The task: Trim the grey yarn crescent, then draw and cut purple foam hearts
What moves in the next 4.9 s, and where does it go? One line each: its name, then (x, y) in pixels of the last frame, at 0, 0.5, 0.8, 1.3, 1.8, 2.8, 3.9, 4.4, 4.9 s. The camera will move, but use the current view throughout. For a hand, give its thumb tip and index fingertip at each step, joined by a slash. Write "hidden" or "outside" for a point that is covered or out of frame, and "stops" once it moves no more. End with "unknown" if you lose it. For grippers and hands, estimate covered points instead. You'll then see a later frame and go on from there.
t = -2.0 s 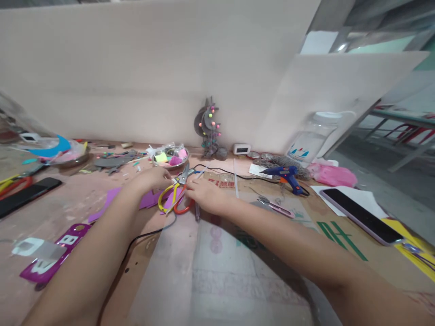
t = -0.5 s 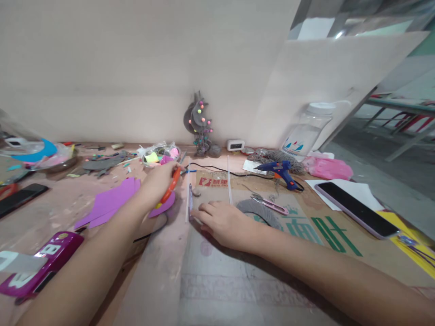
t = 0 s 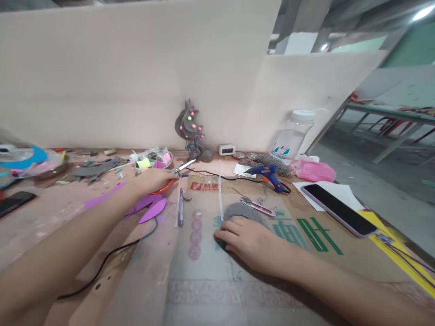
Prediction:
purple foam half-heart piece: (154, 209) (154, 209) (157, 202) (159, 204) (209, 227) (213, 233) stops
purple foam rectangular strip: (144, 203) (144, 203) (144, 203) (144, 203) (144, 203) (224, 245) (226, 251) (254, 250) (254, 250)
lavender mechanical pencil: (181, 207) (181, 207) (181, 207) (181, 207) (181, 207) (181, 207) (180, 213) (200, 213) (281, 201)
grey yarn crescent: (243, 211) (243, 211) (243, 211) (245, 211) (269, 201) (268, 202) stops
left hand: (169, 181)/(177, 181) (164, 191)/(163, 191) (158, 215)/(151, 212) (162, 207)/(161, 198) (194, 215)/(192, 208) (201, 236)/(205, 213) (186, 224)/(184, 215) (186, 226)/(187, 224) (220, 287)/(223, 259)
right hand: (225, 244)/(217, 240) (229, 244)/(217, 243) (228, 244)/(217, 241) (235, 244)/(222, 228) (255, 223)/(245, 212) (256, 223)/(245, 215) (243, 262)/(234, 245) (253, 246)/(242, 224) (278, 168)/(268, 189)

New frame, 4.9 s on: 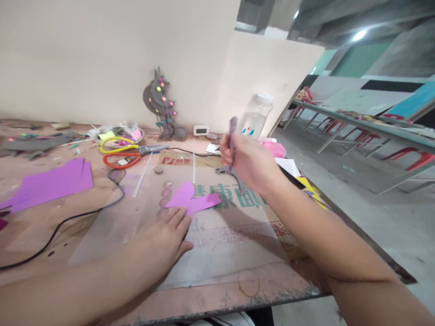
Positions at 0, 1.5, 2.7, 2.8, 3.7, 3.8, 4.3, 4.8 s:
purple foam half-heart piece: (181, 195) (181, 195) (181, 195) (181, 195) (202, 192) (202, 192) (207, 190) (204, 192)
purple foam rectangular strip: (203, 203) (203, 203) (203, 203) (203, 203) (203, 203) (203, 203) (203, 203) (208, 195)
lavender mechanical pencil: (232, 145) (222, 167) (217, 173) (217, 173) (218, 170) (215, 169) (221, 169) (212, 169)
left hand: (187, 236)/(191, 216) (201, 197)/(205, 195) (205, 200)/(201, 199) (201, 195)/(201, 198) (207, 221)/(204, 205) (209, 222)/(208, 205) (209, 219)/(209, 197) (206, 218)/(204, 206)
right hand: (233, 120)/(226, 142) (231, 130)/(228, 160) (228, 135)/(226, 161) (229, 134)/(225, 161) (206, 176)/(208, 179) (206, 175)/(208, 178) (211, 176)/(214, 177) (204, 180)/(213, 183)

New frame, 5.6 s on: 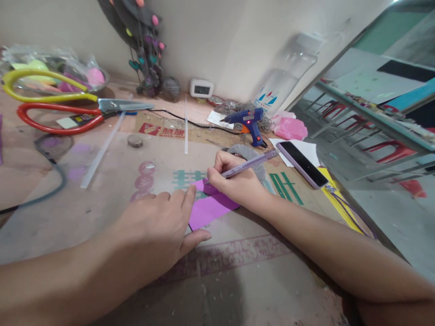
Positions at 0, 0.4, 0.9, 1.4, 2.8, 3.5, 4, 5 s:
lavender mechanical pencil: (243, 167) (243, 166) (243, 169) (244, 167) (239, 169) (238, 168) (264, 156) (241, 201)
left hand: (202, 230)/(191, 195) (201, 228)/(193, 193) (200, 226)/(189, 195) (199, 226)/(190, 194) (199, 224)/(192, 189) (199, 224)/(192, 191) (198, 222)/(196, 193) (202, 225)/(196, 197)
right hand: (208, 171)/(220, 176) (209, 171)/(221, 176) (211, 169)/(223, 175) (211, 174)/(224, 179) (203, 170)/(219, 177) (206, 175)/(219, 180) (224, 151)/(229, 159) (206, 189)/(203, 186)

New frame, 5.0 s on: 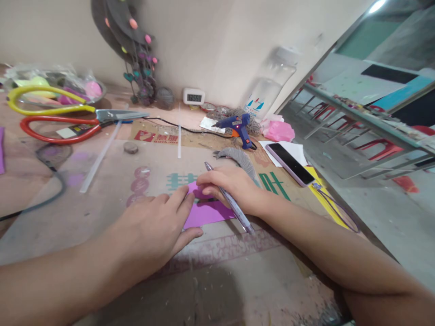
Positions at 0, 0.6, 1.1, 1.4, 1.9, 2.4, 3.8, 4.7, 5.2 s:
lavender mechanical pencil: (230, 199) (241, 175) (238, 173) (239, 168) (237, 169) (236, 173) (236, 170) (240, 168) (250, 161)
right hand: (197, 190)/(195, 188) (207, 164)/(202, 169) (201, 168)/(214, 170) (207, 170)/(220, 174) (206, 170)/(219, 175) (204, 171)/(216, 175) (205, 172)/(218, 175) (213, 173)/(224, 174) (214, 163)/(229, 169)

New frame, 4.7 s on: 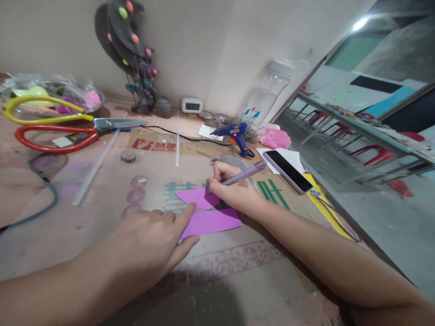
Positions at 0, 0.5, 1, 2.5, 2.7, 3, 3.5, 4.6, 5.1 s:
lavender mechanical pencil: (238, 177) (248, 170) (284, 138) (224, 213) (217, 208) (213, 207) (225, 214) (218, 205) (220, 199)
left hand: (189, 234)/(191, 209) (188, 231)/(192, 208) (125, 158)/(142, 160) (166, 211)/(192, 207) (170, 210)/(193, 209) (170, 208)/(193, 209) (172, 208)/(194, 209) (168, 210)/(190, 207) (170, 210)/(190, 207)
right hand: (211, 181)/(222, 183) (212, 171)/(227, 178) (268, 115)/(238, 148) (205, 199)/(203, 207) (203, 195)/(200, 204) (201, 192)/(198, 200) (204, 204)/(206, 209) (201, 192)/(203, 196) (210, 191)/(210, 195)

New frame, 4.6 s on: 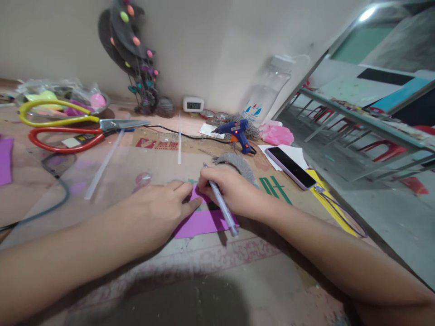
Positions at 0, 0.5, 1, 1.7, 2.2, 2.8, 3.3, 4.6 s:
lavender mechanical pencil: (220, 200) (222, 195) (224, 198) (225, 203) (223, 214) (222, 211) (235, 173) (240, 172)
left hand: (172, 206)/(193, 204) (173, 205)/(193, 203) (175, 207)/(196, 203) (176, 206)/(192, 203) (178, 206)/(191, 204) (179, 206)/(192, 205) (173, 207)/(198, 203) (186, 192)/(187, 195)
right hand: (203, 189)/(206, 192) (212, 187)/(212, 191) (212, 186)/(212, 190) (215, 192)/(212, 197) (213, 195)/(209, 201) (209, 194)/(210, 201) (218, 156)/(225, 160) (203, 167)/(210, 174)

